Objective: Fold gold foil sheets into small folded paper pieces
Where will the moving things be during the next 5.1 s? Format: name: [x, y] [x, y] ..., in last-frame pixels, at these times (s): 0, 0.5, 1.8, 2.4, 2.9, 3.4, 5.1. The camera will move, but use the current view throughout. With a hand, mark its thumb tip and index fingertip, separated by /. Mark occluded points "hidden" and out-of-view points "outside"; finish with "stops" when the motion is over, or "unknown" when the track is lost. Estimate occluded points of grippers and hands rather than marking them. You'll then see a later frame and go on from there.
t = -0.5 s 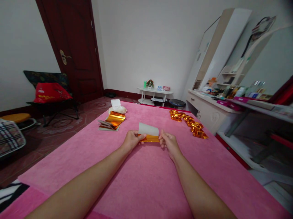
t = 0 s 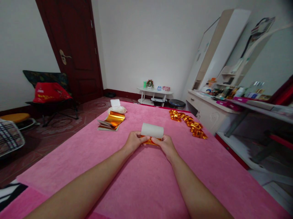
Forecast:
gold foil sheet with grey backing: [152, 134] [153, 135] [149, 127] [156, 127] [162, 127] [153, 129] [153, 136]
left hand: [151, 137]/[150, 138] [147, 131]/[148, 138] [148, 131]/[146, 139] [159, 139]/[155, 147] [136, 125]/[135, 135] [150, 132]/[150, 134] [145, 142]/[147, 145]
right hand: [153, 138]/[152, 136] [155, 136]/[155, 135] [167, 129]/[161, 135] [162, 131]/[158, 139] [167, 130]/[165, 138] [156, 134]/[155, 134] [140, 146]/[147, 135]

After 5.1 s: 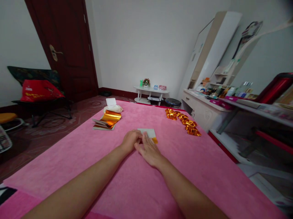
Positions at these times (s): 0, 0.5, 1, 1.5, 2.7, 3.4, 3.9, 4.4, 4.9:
gold foil sheet with grey backing: [149, 134] [146, 135] [150, 135] [148, 135] [149, 136] [150, 132] [150, 138] [149, 147] [148, 144]
left hand: [141, 140]/[143, 143] [175, 140]/[170, 128] [150, 139]/[150, 130] [144, 138]/[145, 130] [144, 141]/[147, 140] [142, 131]/[145, 127] [145, 132]/[144, 136] [147, 140]/[146, 130] [146, 144]/[146, 136]
right hand: [136, 145]/[143, 133] [150, 150]/[149, 137] [147, 151]/[152, 137] [140, 148]/[147, 135] [158, 142]/[153, 137] [158, 137]/[155, 135] [157, 137]/[156, 140] [158, 138]/[161, 135] [154, 145]/[154, 136]

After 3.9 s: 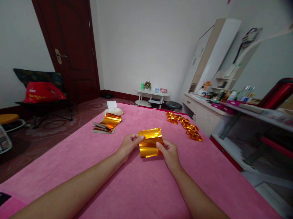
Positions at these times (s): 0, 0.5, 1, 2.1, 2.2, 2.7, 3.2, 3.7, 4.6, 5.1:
gold foil sheet with grey backing: [150, 143] [149, 152] [148, 149] [148, 147] [148, 147] [147, 143] [150, 143] [151, 144] [152, 148] [150, 147]
left hand: [145, 137]/[144, 140] [147, 146]/[146, 135] [145, 149]/[146, 141] [145, 141]/[144, 142] [144, 141]/[144, 141] [144, 140]/[146, 139] [144, 140]/[146, 139] [144, 141]/[147, 140] [146, 142]/[148, 142] [145, 141]/[148, 143]
right hand: [158, 143]/[156, 145] [159, 144]/[161, 140] [154, 150]/[154, 141] [156, 143]/[154, 141] [156, 142]/[153, 141] [156, 141]/[155, 138] [158, 141]/[157, 139] [158, 142]/[159, 141] [160, 142]/[161, 137] [158, 143]/[158, 138]

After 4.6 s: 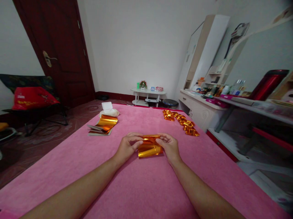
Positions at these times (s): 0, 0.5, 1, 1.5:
right hand: [157, 140]/[158, 135] [155, 141]/[155, 136] [156, 140]/[156, 141] [154, 141]/[155, 142]

